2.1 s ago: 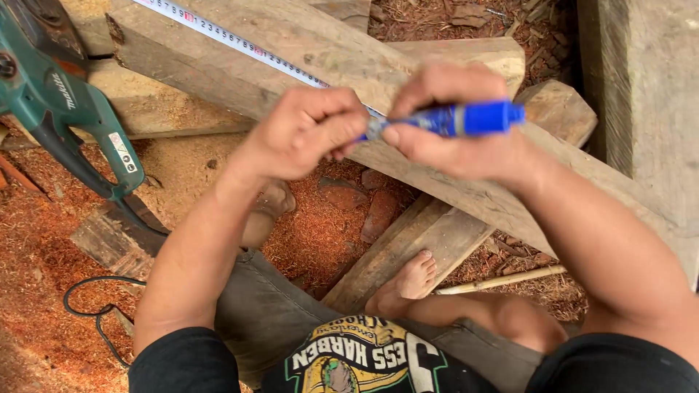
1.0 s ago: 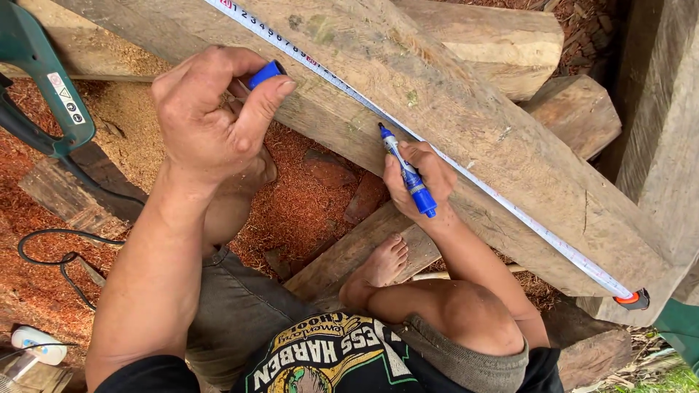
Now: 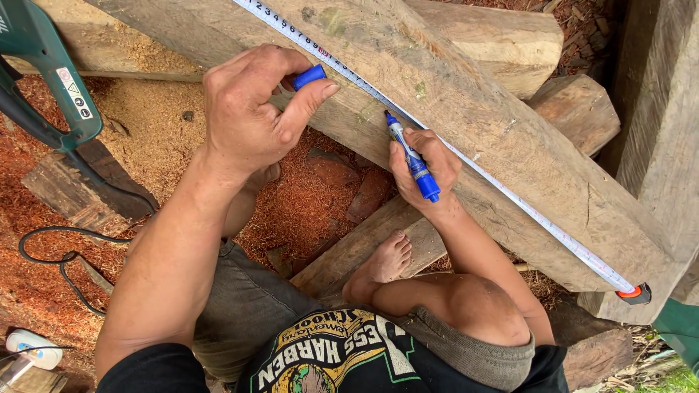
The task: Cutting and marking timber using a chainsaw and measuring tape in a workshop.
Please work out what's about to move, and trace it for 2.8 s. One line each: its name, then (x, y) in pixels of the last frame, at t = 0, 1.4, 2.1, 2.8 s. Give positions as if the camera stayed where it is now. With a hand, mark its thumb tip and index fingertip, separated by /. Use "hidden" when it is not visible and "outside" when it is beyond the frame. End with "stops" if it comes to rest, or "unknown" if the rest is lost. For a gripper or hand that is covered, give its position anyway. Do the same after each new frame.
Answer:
blue marker pen: (414, 159) (414, 147) (653, 231) (642, 316)
blue marker cap: (309, 77) (314, 72) outside hidden
orange and black tape measure: (635, 294) (635, 294) outside (696, 366)
left hand: (329, 83)/(309, 73) (337, 77)/(312, 62) outside (445, 29)/(448, 14)
right hand: (395, 140)/(412, 147) (393, 129)/(409, 138) (614, 208)/(658, 204) (628, 288)/(655, 304)

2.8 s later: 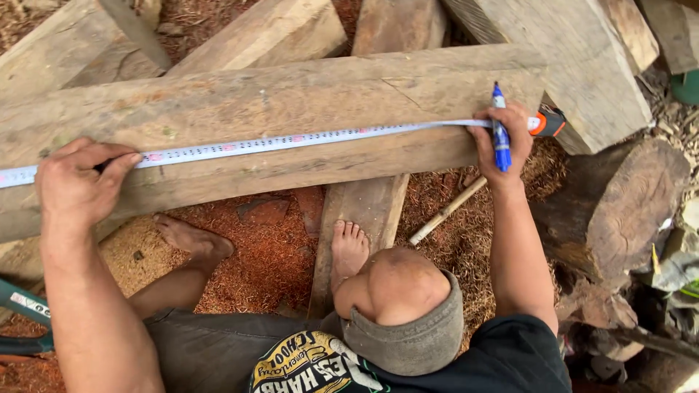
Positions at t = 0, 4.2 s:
blue marker pen: (499, 129) (103, 111)
orange and black tape measure: (546, 122) outside
left hand: (136, 160)/(128, 153) outside
right hand: (470, 124)/(489, 114) (127, 136)/(94, 127)

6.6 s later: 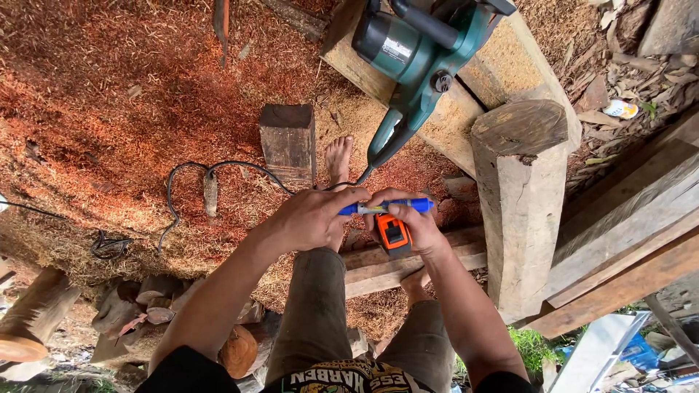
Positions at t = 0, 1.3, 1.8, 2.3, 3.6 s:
blue marker pen: (391, 206) (343, 141) outside hidden (554, 219)
orange and black tape measure: (393, 234) (343, 171) outside hidden (561, 208)
teal electric chainsaw: (428, 60) (428, 60) (428, 60) (428, 60) (557, 315)
left hand: (346, 222)/(364, 193) (316, 185)/(319, 169) outside outside (479, 259)/(467, 232)
right hand: (393, 209)/(372, 206) (334, 164)/(326, 165) outside (321, 70)/(332, 45) (417, 289)/(437, 275)

